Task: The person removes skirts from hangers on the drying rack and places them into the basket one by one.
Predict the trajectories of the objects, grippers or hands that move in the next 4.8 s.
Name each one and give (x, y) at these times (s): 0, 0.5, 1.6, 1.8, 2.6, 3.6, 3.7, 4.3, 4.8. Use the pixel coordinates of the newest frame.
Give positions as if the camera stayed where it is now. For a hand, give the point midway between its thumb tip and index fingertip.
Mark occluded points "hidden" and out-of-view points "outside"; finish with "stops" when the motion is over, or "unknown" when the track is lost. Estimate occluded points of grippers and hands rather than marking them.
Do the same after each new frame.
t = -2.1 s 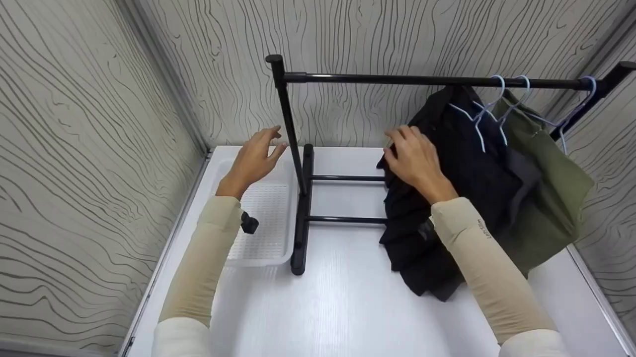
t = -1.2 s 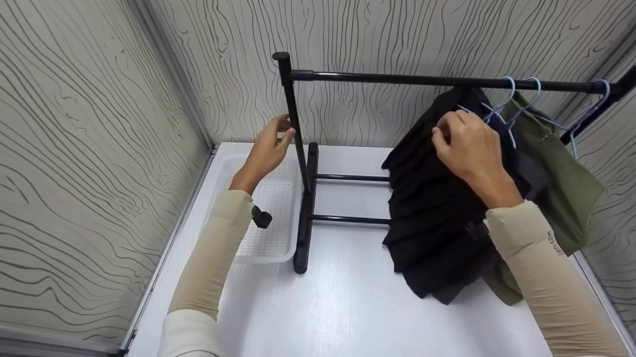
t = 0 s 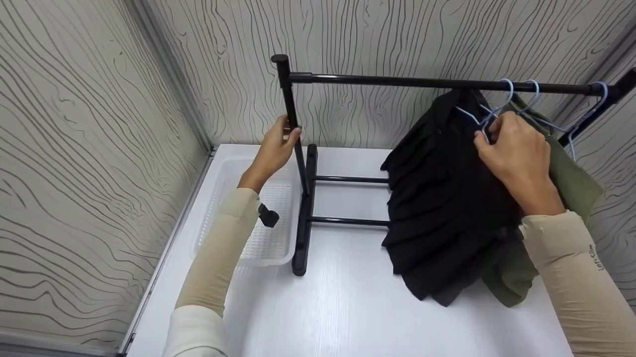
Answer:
light blue wire hanger: (487, 121) (484, 121) (484, 121) (484, 122) (477, 118) (463, 115) (463, 115) (458, 114) (452, 113)
right hand: (495, 141) (496, 134) (488, 135) (488, 134) (485, 131) (474, 131) (473, 130) (469, 127) (466, 129)

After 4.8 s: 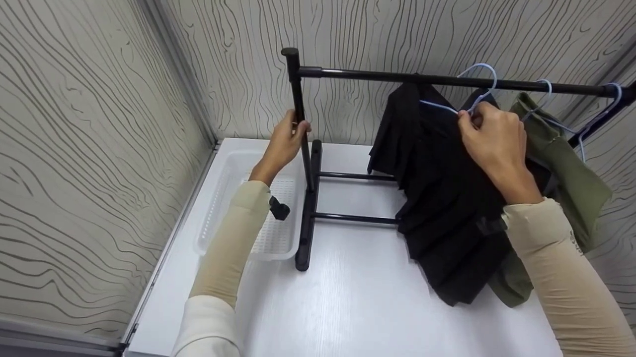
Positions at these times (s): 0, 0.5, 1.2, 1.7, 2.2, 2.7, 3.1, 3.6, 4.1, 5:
black pleated skirt: (449, 188) (447, 186) (444, 184) (441, 183) (438, 183) (433, 183) (423, 181) (414, 177) (407, 177) (400, 180)
light blue wire hanger: (464, 111) (457, 113) (450, 115) (448, 116) (444, 115) (438, 116) (435, 114) (431, 112) (425, 114) (423, 115)
left hand: (315, 130) (315, 129) (304, 121) (312, 124) (320, 125) (332, 126) (341, 121) (343, 118) (336, 123) (328, 126)
right hand: (475, 128) (468, 128) (464, 129) (459, 129) (456, 127) (449, 126) (447, 124) (438, 118) (423, 123) (424, 124)

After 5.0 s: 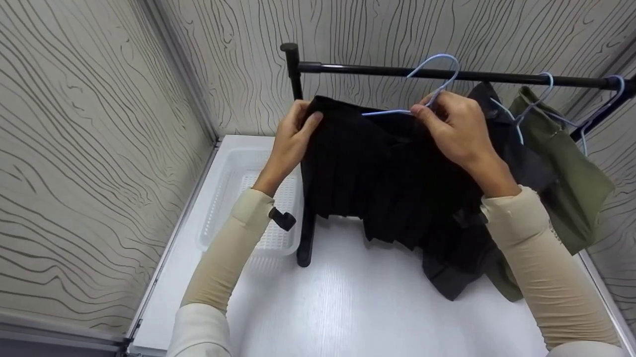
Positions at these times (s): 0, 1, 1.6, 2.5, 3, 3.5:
left hand: (328, 121) (322, 131) (322, 135) (320, 140) (322, 141) unknown
right hand: (424, 118) (429, 119) (433, 120) stops

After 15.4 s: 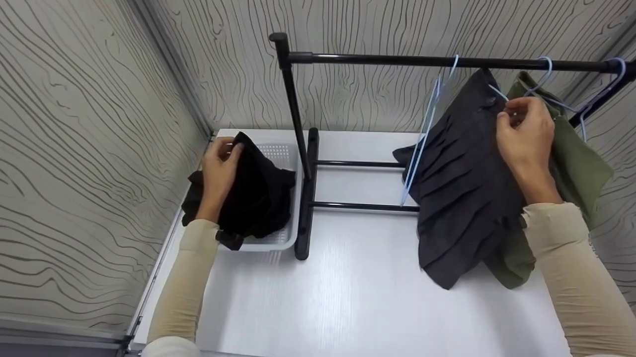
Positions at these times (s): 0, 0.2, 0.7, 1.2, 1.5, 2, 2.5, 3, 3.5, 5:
left hand: (248, 151) (253, 156) (262, 162) (266, 176) (265, 182) (260, 196) (259, 198) (257, 196) (255, 185) (289, 145)
right hand: (513, 116) (517, 118) (521, 119) (523, 114) (521, 115) (521, 115) (522, 116) (524, 115) (523, 114) (523, 106)

